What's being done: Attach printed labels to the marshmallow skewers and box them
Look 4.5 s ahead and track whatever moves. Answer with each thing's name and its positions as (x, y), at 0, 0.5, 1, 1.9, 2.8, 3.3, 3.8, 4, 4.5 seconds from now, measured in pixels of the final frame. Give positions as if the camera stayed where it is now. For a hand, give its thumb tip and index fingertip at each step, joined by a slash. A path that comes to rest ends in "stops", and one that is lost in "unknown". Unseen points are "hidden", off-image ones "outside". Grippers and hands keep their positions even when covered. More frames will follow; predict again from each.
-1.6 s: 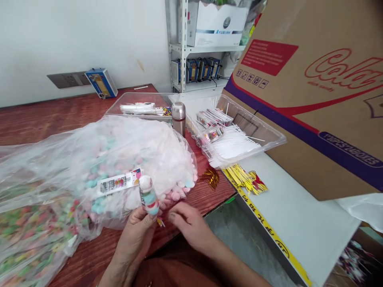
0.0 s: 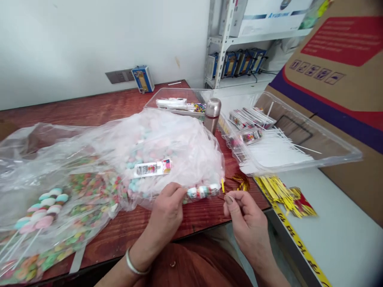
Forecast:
wrapped marshmallow skewer: (199, 192) (204, 183) (195, 173) (198, 175) (170, 203) hidden hidden hidden hidden
gold twist tie: (224, 187) (191, 185) (187, 188) (189, 189) (172, 230) hidden hidden hidden hidden
printed label wrapper: (153, 168) (153, 168) (153, 168) (153, 168) (153, 168) (153, 168) (146, 170) (139, 164) (151, 185)
left hand: (181, 194)/(191, 194) (187, 195)/(194, 188) (190, 186)/(192, 187) (189, 189)/(198, 181) unknown
right hand: (225, 198)/(222, 202) (194, 195)/(194, 201) (195, 189)/(193, 187) (192, 189)/(191, 194) (168, 229)/(177, 234) (157, 165)/(159, 157) (158, 161)/(156, 161) (152, 162)/(150, 163) (167, 177)/(174, 181)

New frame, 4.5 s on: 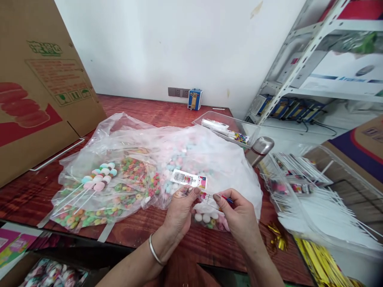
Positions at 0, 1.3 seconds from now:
left hand: (201, 187)/(198, 190) (186, 188)/(187, 193)
right hand: (215, 195)/(217, 201) (208, 217)/(202, 202)

